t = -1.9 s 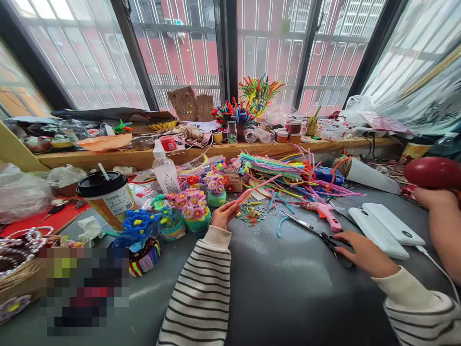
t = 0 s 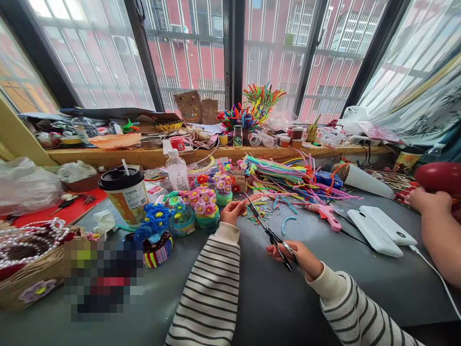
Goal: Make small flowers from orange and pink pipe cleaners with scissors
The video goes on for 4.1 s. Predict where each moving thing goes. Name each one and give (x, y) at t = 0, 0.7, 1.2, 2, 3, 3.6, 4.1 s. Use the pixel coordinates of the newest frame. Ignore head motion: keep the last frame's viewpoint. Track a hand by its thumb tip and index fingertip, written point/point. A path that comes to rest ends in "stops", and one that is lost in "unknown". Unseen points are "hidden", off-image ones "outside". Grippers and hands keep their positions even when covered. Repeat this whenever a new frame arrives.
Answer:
black-handled scissors: (272, 236) (270, 234) (267, 234) (265, 230) (265, 230) (265, 229) (268, 232)
pink pipe cleaner: (253, 198) (257, 201) (254, 199) (255, 201) (258, 202) (258, 200) (260, 204)
right hand: (278, 245)/(275, 255) (270, 243)/(273, 251) (265, 244)/(269, 248) (265, 239)/(266, 246) (273, 237)/(265, 245) (270, 236)/(266, 244) (270, 244)/(270, 249)

